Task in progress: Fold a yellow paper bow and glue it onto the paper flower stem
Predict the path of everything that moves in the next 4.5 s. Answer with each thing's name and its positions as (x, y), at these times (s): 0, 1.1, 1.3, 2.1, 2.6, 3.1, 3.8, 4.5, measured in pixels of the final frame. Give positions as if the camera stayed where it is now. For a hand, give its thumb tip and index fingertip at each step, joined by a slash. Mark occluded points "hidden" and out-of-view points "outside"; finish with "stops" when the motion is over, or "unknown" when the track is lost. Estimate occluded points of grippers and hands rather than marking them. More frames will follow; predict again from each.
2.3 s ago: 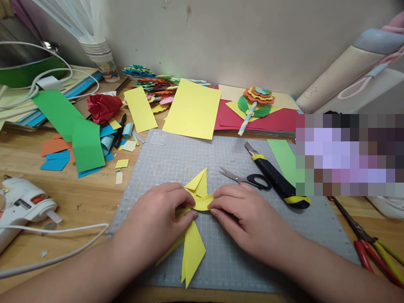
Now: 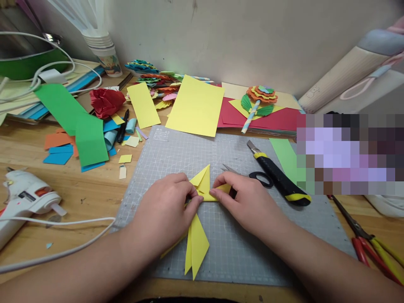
left hand: (199, 196)/(195, 205) (182, 217)/(196, 210) (183, 217)/(195, 211) (180, 221)/(197, 209) (179, 223)/(194, 213) (185, 217)/(195, 214) (184, 219)/(200, 206) (189, 213)/(203, 199)
right hand: (215, 190)/(215, 188) (215, 190)/(218, 192) (215, 190)/(217, 193) (216, 191)/(215, 188) (215, 190)/(214, 188) (215, 190)/(215, 192) (216, 187)/(216, 185) (213, 219)/(202, 207)

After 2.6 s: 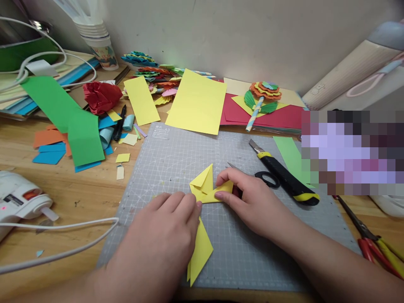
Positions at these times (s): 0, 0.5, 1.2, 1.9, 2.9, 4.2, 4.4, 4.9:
left hand: (182, 226)/(197, 215) (187, 220)/(198, 216) (187, 222)/(202, 207) (192, 216)/(206, 201) (190, 216)/(206, 199) (193, 222)/(203, 224) (190, 220)/(200, 222) (196, 222)/(199, 226)
right hand: (219, 191)/(218, 189) (219, 191)/(219, 193) (220, 188)/(219, 186) (219, 223)/(205, 209) (228, 208)/(233, 224) (237, 215)/(231, 219) (238, 215)/(233, 220) (238, 215)/(230, 219)

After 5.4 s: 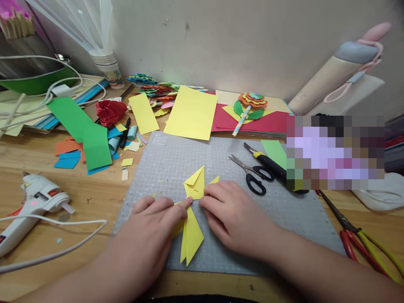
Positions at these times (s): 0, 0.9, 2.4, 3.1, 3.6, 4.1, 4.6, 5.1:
left hand: (166, 224)/(192, 207) (188, 200)/(194, 200) (198, 202)/(195, 208) (195, 196)/(192, 203) (192, 198)/(190, 204) (193, 198)/(190, 206) (190, 199)/(189, 205) (188, 201)/(187, 205)
right hand: (210, 210)/(203, 210) (216, 198)/(214, 210) (208, 197)/(209, 205) (205, 195)/(213, 202) (204, 202)/(207, 202) (199, 199)/(201, 203) (199, 200)/(201, 204) (200, 203)/(203, 211)

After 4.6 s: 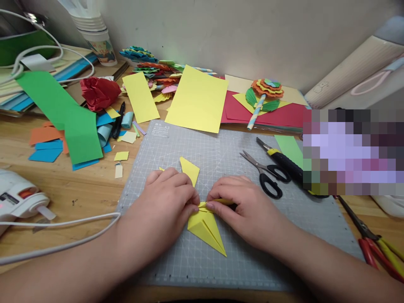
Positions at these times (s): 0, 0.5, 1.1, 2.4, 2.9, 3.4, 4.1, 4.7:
left hand: (197, 203)/(196, 209) (194, 205)/(193, 209) (199, 205)/(193, 213) (189, 202)/(194, 213) (192, 204)/(191, 212) (189, 206)/(190, 211) (187, 235)/(197, 217) (189, 232)/(196, 219)
right hand: (208, 203)/(210, 209) (210, 209)/(212, 217) (207, 207)/(207, 215) (206, 203)/(207, 212) (208, 205)/(207, 213) (209, 202)/(211, 211) (211, 202)/(219, 211) (215, 200)/(221, 211)

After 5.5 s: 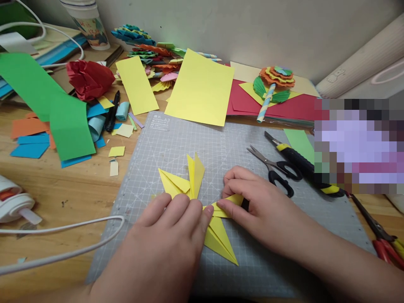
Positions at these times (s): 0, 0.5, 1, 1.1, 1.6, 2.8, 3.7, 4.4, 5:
yellow folded paper bow: (203, 208) (202, 208) (202, 207) (202, 207) (201, 208) (201, 210) (203, 212) (192, 192) (201, 184)
left hand: (198, 237)/(213, 213) (200, 239)/(208, 215) (201, 238)/(212, 212) (200, 237)/(211, 211) (198, 237)/(212, 210) (188, 229)/(212, 211) (194, 210)/(210, 204) (206, 232)/(194, 215) (211, 227)/(193, 222)
right hand: (222, 198)/(227, 206) (222, 197)/(228, 207) (222, 198)/(227, 207) (222, 197)/(227, 207) (234, 208)/(224, 200) (238, 216)/(233, 225) (215, 213)/(218, 212) (226, 201)/(227, 180) (229, 219)/(219, 220)

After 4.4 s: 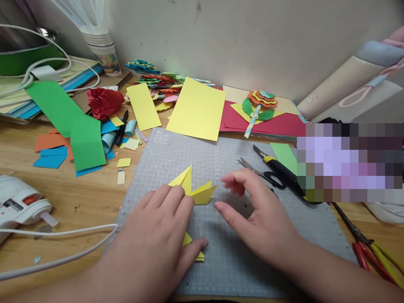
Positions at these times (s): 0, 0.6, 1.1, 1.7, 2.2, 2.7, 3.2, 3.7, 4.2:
yellow folded paper bow: (189, 199) (197, 191) (195, 203) stops
left hand: (201, 234)/(191, 218) (205, 227)/(189, 224) (189, 235)/(196, 223) (178, 223)/(184, 220) (181, 220)/(181, 219) (189, 207)/(182, 217) (194, 201)/(188, 210) (190, 198)/(191, 208) (192, 198)/(189, 208)
right hand: (217, 205)/(218, 188) (221, 222)/(212, 222) (219, 213)/(207, 210) (215, 221)/(197, 205) (211, 220)/(200, 209) (207, 216)/(198, 210) (208, 216)/(199, 211) (215, 218)/(203, 210) (208, 225)/(197, 205)

